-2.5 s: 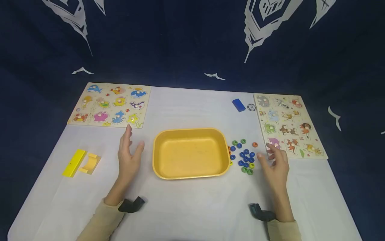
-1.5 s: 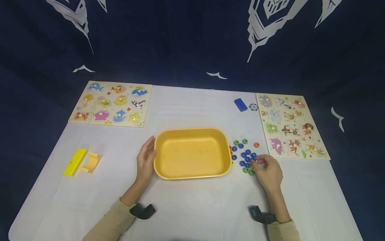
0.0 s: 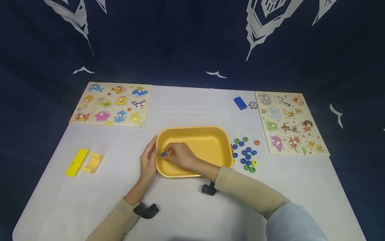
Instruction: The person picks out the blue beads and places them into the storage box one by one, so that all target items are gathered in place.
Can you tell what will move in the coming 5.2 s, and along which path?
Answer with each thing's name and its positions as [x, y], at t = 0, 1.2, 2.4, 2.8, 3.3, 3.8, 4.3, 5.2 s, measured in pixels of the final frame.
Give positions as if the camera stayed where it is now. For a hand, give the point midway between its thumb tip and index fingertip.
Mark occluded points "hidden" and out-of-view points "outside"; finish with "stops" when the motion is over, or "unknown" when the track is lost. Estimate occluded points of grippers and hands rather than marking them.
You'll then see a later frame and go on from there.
blue bead: [164, 154] [167, 146] stops
blue bead: [254, 153] [254, 153] [180, 145] [168, 155] stops
blue bead: [248, 149] [248, 149] [248, 149] [248, 149] [248, 149] [248, 149] [248, 149] [201, 138]
right hand: [168, 155] [260, 149] [185, 146] [173, 154] [201, 146] [259, 144] [255, 147] [206, 139]

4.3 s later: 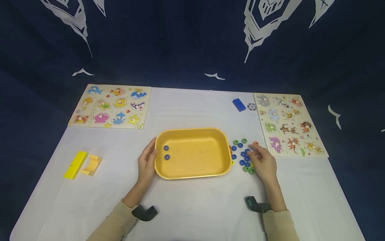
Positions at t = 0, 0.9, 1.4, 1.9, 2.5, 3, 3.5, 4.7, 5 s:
blue bead: [247, 151] [199, 140] [172, 150] [165, 152] stops
blue bead: [243, 154] [243, 154] [243, 154] [243, 154] [243, 154] [242, 154] [228, 137] [171, 155] [171, 155]
right hand: [253, 148] [205, 140] [177, 150] [183, 147] [250, 148] [246, 153] [231, 138] [182, 145] [231, 137]

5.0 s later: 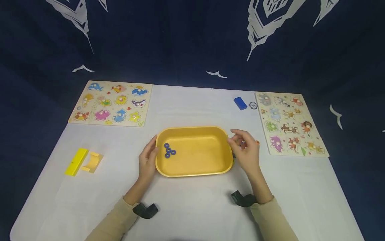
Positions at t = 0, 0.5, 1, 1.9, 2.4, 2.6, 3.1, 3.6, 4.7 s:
blue bead: [241, 144] [241, 144] [241, 144] [184, 150] [170, 149] stops
blue bead: [235, 147] [235, 147] [235, 147] [235, 147] [235, 147] [235, 147] [235, 147] [235, 146] [190, 143]
right hand: [233, 136] [248, 142] [246, 144] [189, 151] [179, 153] [182, 149] [241, 140] [240, 145] [193, 144]

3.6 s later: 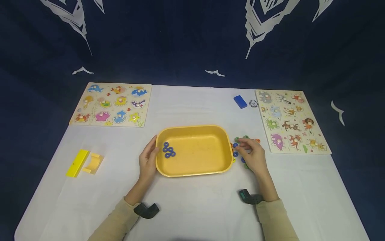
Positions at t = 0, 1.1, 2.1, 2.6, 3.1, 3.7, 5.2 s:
blue bead: [235, 145] [189, 143] [174, 148] stops
blue bead: [235, 154] [235, 154] [235, 154] [235, 154] [235, 154] [215, 137] [176, 150]
right hand: [240, 144] [193, 143] [229, 142] [242, 150] [239, 154] [220, 139] [245, 151]

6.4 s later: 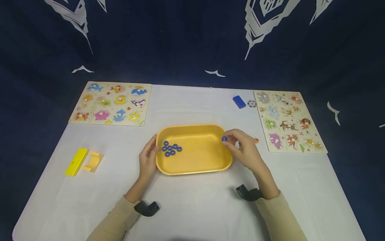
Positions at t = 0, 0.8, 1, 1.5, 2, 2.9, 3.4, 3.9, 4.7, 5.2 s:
blue bead: [224, 139] [180, 148] stops
blue bead: [247, 155] [247, 155] [247, 155] [248, 155] [248, 155] [235, 137] [190, 146] [177, 145] stops
right hand: [227, 141] [184, 149] [186, 147] [246, 146] [251, 153] [238, 139] [194, 147] [185, 148] [255, 153] [254, 158]

